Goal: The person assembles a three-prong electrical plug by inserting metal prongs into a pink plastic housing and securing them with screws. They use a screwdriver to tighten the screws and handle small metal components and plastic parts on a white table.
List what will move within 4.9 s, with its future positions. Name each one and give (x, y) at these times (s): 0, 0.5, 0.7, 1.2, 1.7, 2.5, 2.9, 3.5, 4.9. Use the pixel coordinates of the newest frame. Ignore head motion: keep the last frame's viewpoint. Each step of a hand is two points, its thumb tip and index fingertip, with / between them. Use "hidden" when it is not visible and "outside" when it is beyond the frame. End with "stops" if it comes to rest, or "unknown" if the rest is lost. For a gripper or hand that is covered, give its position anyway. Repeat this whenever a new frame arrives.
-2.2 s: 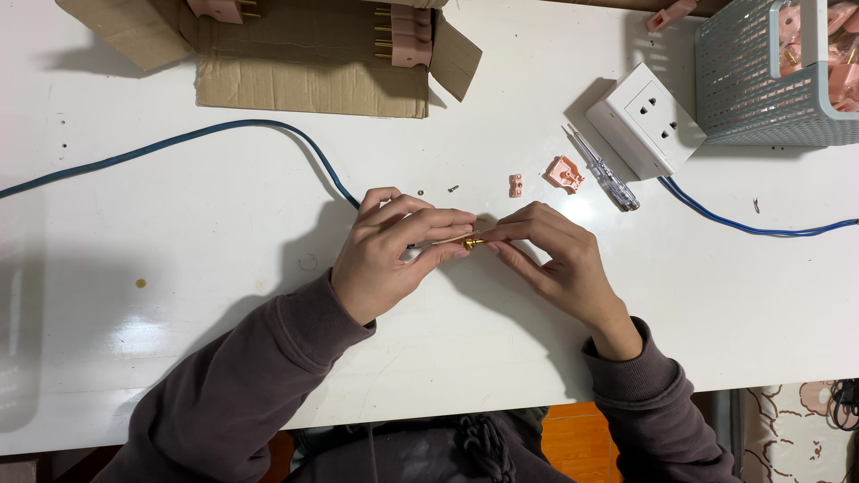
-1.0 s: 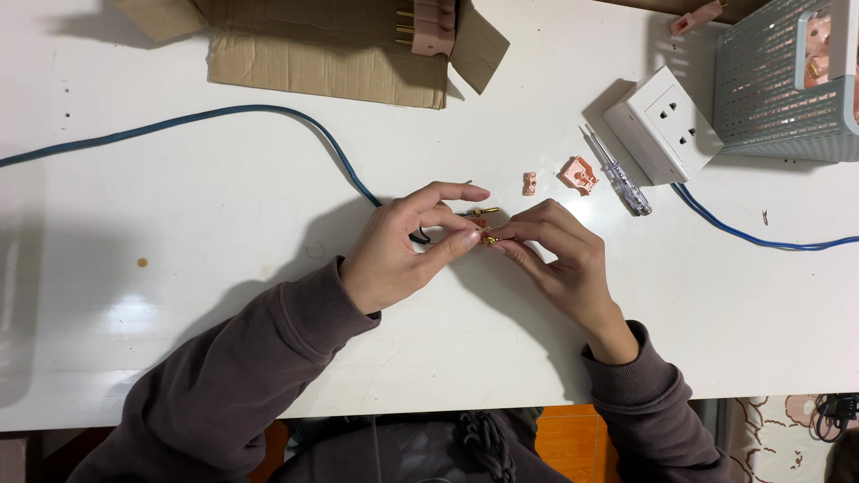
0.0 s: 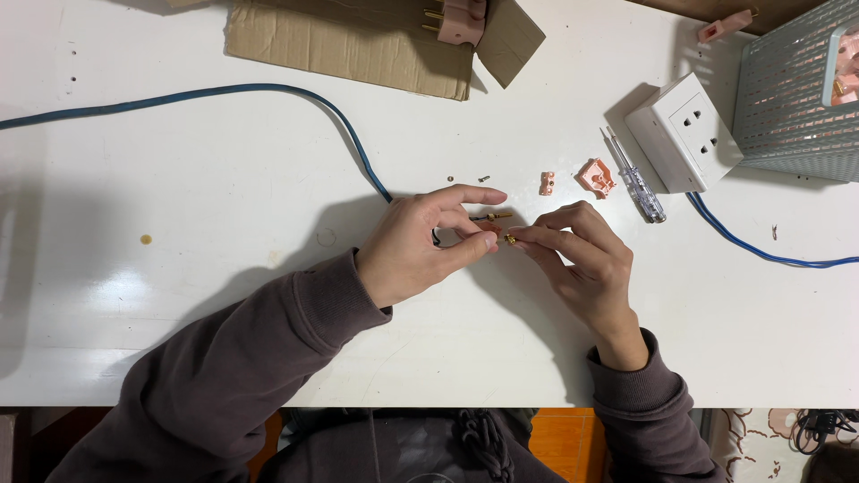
pink plug housing base: (489, 229) (489, 229) (489, 229) (488, 240) (487, 246) (486, 254) stops
brass prong on light wire: (510, 239) (502, 242) (502, 242) (500, 245) (496, 247) (495, 247) (494, 248) hidden (495, 248)
left hand: (489, 236)/(503, 206) (487, 240)/(501, 208) (487, 242)/(500, 213) (486, 245)/(510, 207) (485, 242)/(506, 206) (481, 249)/(500, 213) stops
right hand: (520, 235)/(517, 231) (513, 240)/(511, 237) (511, 240)/(510, 237) (509, 241)/(508, 238) (509, 242)/(506, 241) (508, 246)/(503, 243) (507, 246)/(501, 243) (497, 252)/(491, 243) (489, 257)/(491, 239)

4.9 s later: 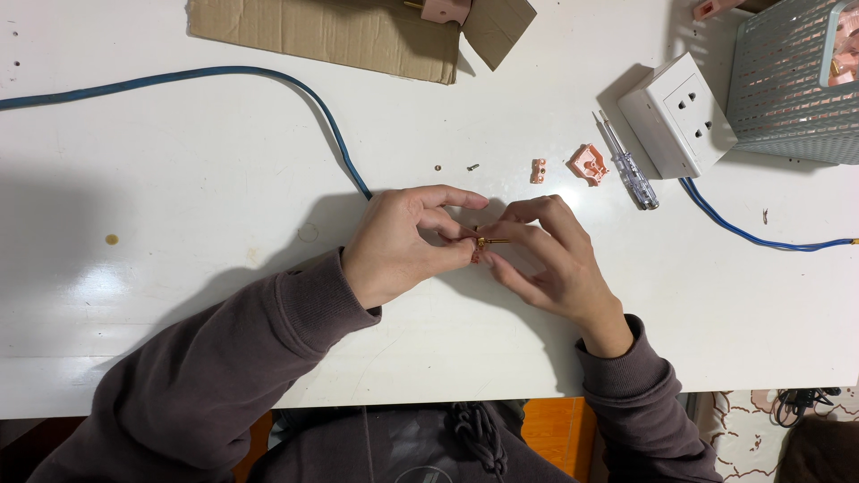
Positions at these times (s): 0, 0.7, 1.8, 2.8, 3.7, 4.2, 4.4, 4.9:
left hand: (470, 246)/(486, 212) (468, 245)/(484, 212) (467, 248)/(482, 213) (472, 249)/(483, 215) (480, 251)/(492, 192) (455, 256)/(491, 210) (460, 255)/(492, 212) (467, 256)/(481, 240)
right hand: (481, 251)/(483, 233) (488, 241)/(482, 238) (483, 243)/(480, 237) (482, 248)/(482, 240) (494, 238)/(494, 232) (500, 260)/(488, 248) (495, 262)/(490, 257) (500, 261)/(493, 260)

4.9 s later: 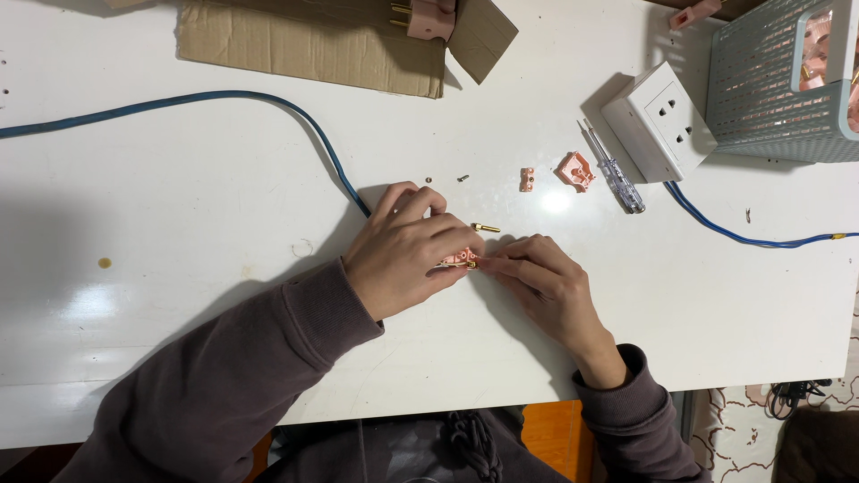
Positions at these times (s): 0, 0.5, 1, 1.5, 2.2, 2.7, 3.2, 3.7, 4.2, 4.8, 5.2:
pink plug housing base: (459, 259) (468, 254) (463, 255) (462, 255) (460, 256) (468, 257) (469, 257) (469, 258) (469, 258) (461, 234) (460, 230)
brass prong on light wire: (475, 264) (480, 266) (481, 266) (484, 268) (485, 269) (485, 266) (487, 265) (487, 268) (488, 264) (485, 241) (482, 237)
brass prong on blue wire: (486, 228) (486, 228) (486, 228) (486, 226) (485, 246) (486, 247) (490, 248) (494, 248) (497, 249) (488, 222) (479, 216)
small pink retaining clip: (526, 178) (526, 178) (526, 178) (526, 178) (526, 178) (526, 178) (526, 178) (526, 178) (526, 178) (527, 180) (498, 228)
left hand: (461, 266)/(474, 249) (465, 260)/(471, 258) (462, 262)/(466, 265) (462, 257)/(466, 263) (461, 259)/(465, 264) (461, 254)/(465, 265) (461, 252)/(464, 265) (470, 260)/(472, 262) (462, 260)/(477, 247) (463, 245)/(476, 215) (457, 245)/(480, 189)
right hand: (493, 269)/(486, 269) (496, 271)/(485, 270) (493, 272)/(481, 270) (496, 228)/(494, 216) (491, 250)/(485, 245) (496, 252)/(484, 246) (490, 250)/(482, 246) (496, 254)/(487, 250) (507, 250)/(504, 231) (524, 199)/(532, 167) (497, 248)/(503, 214)

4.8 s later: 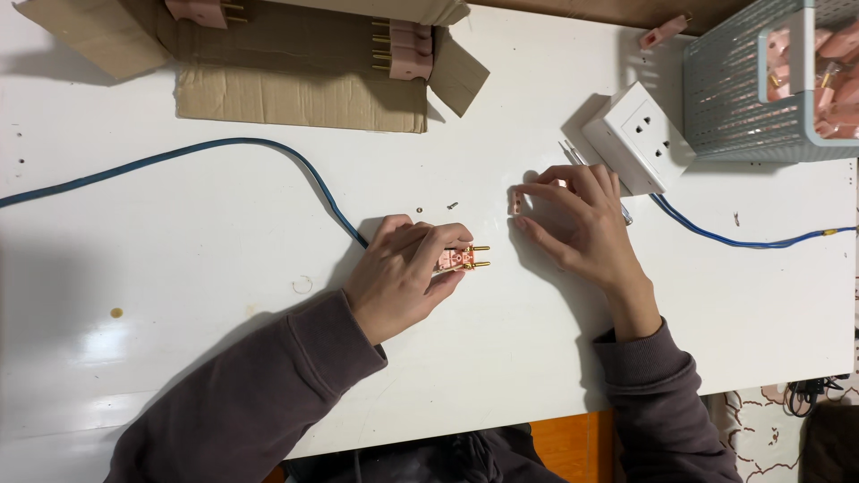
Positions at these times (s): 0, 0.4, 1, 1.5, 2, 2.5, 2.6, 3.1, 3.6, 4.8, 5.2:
pink plug housing base: (455, 259) (454, 256) (453, 257) (456, 257) (460, 259) (462, 260) hidden hidden hidden (474, 257) (470, 254)
brass prong on blue wire: (479, 248) (471, 245) hidden hidden hidden hidden hidden hidden hidden (500, 248) (498, 246)
small pink retaining clip: (515, 203) (489, 250) (469, 259) (471, 258) (473, 256) (478, 258) hidden hidden hidden (482, 256) (477, 254)
left hand: (459, 269)/(468, 241) (453, 269)/(469, 217) (458, 254)/(470, 208) (462, 258)/(472, 210) (440, 254)/(468, 207) (432, 253)/(472, 206) (434, 252)/(472, 205) (441, 252)/(470, 204) (435, 254)/(473, 206) (480, 264)/(481, 260) (474, 258)/(477, 243)
right hand: (514, 221)/(520, 190) (490, 271)/(495, 237) (478, 268)/(482, 246) (482, 270)/(477, 245) (479, 264)/(475, 241) (482, 266)/(483, 235) (483, 264)/(485, 233) (482, 259)/(486, 240) (483, 261)/(485, 240) (569, 195)/(582, 179) (596, 194)/(617, 183)

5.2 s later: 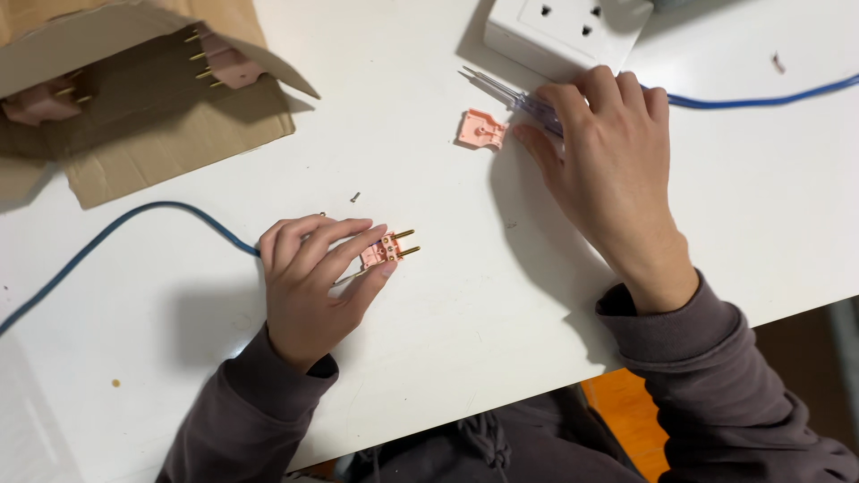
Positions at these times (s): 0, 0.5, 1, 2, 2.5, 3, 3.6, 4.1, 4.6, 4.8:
left hand: (390, 252)/(383, 237) (385, 250)/(386, 240) (393, 261)/(381, 235) (397, 266)/(362, 229) (394, 251)/(362, 219) (384, 253)/(362, 223) (375, 252)/(359, 220) (379, 258)/(376, 258) (381, 248)/(372, 263) (389, 247)/(385, 253)
right hand: (524, 124)/(547, 99) (544, 119)/(557, 108) (542, 117)/(560, 109) (408, 259)/(389, 236) (414, 247)/(400, 227) (422, 240)/(406, 223) (415, 240)/(395, 228) (412, 252)/(393, 232) (416, 246)/(401, 227) (412, 255)/(397, 240)

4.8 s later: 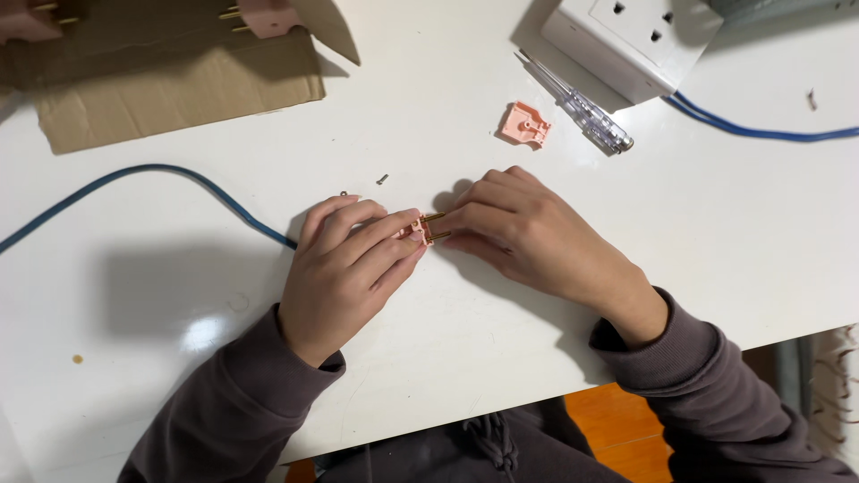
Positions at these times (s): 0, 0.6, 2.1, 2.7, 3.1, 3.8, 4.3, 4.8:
pink plug housing base: (412, 231) (419, 231) (414, 244) (410, 245) (407, 249) stops
brass prong on light wire: (438, 237) (439, 236) (444, 243) (441, 245) (437, 249) (430, 245) (430, 245) (423, 248)
brass prong on blue wire: (434, 217) (441, 214) (439, 224) (435, 225) (432, 231) (425, 228) (425, 227) (417, 229)
small pink retaining clip: (419, 228) (422, 230) (426, 240) (422, 240) (419, 244) (415, 242) stops
clear-handled screwdriver: (578, 106) (578, 106) (583, 108) (608, 114) (545, 205) (475, 235) (475, 242) (413, 267)
right hand: (444, 245)/(431, 228) (452, 238)/(440, 225) (584, 150)/(601, 110) (616, 130)/(626, 110) (607, 175)/(620, 110) (504, 255)/(517, 200) (498, 250)/(500, 215) (445, 262)/(415, 263)

